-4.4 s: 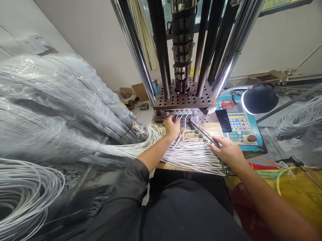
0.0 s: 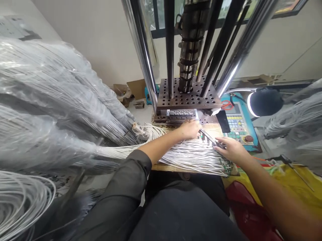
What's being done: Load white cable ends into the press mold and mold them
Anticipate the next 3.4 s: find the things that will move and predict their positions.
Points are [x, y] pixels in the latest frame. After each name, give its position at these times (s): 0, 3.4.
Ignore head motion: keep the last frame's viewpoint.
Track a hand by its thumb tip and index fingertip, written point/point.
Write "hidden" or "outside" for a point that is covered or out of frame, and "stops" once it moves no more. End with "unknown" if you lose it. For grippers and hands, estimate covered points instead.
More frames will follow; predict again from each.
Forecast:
small bunch of white cables: [196, 140] [174, 125]
left hand: [199, 135]/[199, 132] [174, 118]/[175, 116]
right hand: [215, 147]/[215, 139] [181, 117]/[177, 113]

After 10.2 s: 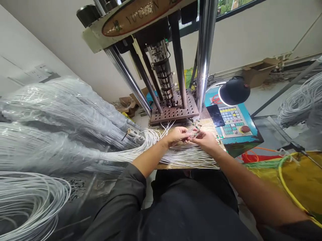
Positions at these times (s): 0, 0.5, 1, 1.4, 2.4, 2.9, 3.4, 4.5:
metal connector holder bar: [195, 124] [195, 124] [195, 124] hidden hidden [189, 131] [193, 128] [196, 127]
small bunch of white cables: [189, 136] [190, 137] [186, 134] [188, 135] [192, 140] [192, 138] [195, 135] [196, 135]
left hand: [193, 134]/[189, 136] [194, 137]/[189, 139] [191, 133]/[189, 136] [193, 136]/[190, 139] [196, 139]/[197, 143] [195, 138]/[194, 141] [196, 133]/[196, 136] [196, 136]/[197, 137]
right hand: [189, 139]/[190, 130] [190, 138]/[192, 131] [190, 139]/[197, 130] [201, 140]/[209, 126] [176, 131]/[174, 126] [203, 136]/[200, 134] [200, 132]/[196, 129] [202, 132]/[195, 130]

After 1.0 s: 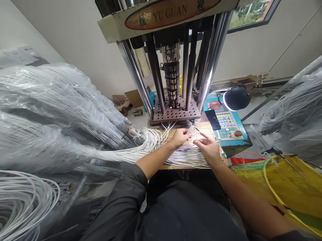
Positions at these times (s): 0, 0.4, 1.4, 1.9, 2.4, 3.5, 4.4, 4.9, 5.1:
metal connector holder bar: [200, 132] hidden hidden [191, 132] [195, 129] [198, 129] [196, 128] stops
small bunch of white cables: [189, 135] [191, 136] [195, 141] [195, 139] [196, 136] [197, 137] [197, 136] [195, 135] [194, 135]
left hand: [194, 135]/[191, 137] [196, 137]/[192, 140] [200, 140]/[201, 144] [199, 139]/[197, 142] [197, 135]/[197, 138] [197, 137]/[198, 138] [197, 137]/[198, 139] [198, 134]/[195, 134] [196, 131]/[194, 134]
right hand: [195, 140]/[199, 132] [205, 141]/[211, 129] [177, 132]/[175, 127] [204, 138]/[200, 136] [201, 134]/[197, 131] [203, 134]/[196, 132] [200, 135]/[195, 130] stops

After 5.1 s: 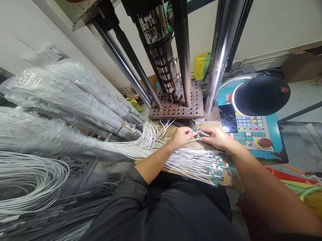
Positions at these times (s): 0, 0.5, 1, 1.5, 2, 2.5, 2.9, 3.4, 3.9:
left hand: [196, 133]/[193, 137] [187, 134]/[188, 139] [187, 137]/[188, 140] [186, 137]/[187, 141] [185, 137]/[186, 140] [185, 135]/[185, 138] [193, 133]/[195, 135] [190, 137]/[191, 139] [190, 138]/[192, 142]

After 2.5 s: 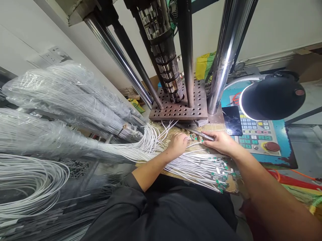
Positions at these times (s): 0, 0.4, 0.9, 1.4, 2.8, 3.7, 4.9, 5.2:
left hand: [187, 138]/[188, 141] [197, 135]/[198, 138] [193, 140]/[194, 141] [193, 141]/[194, 145] [196, 139]/[199, 138] [189, 134]/[189, 134] [189, 135]/[192, 135] [189, 136]/[192, 137]

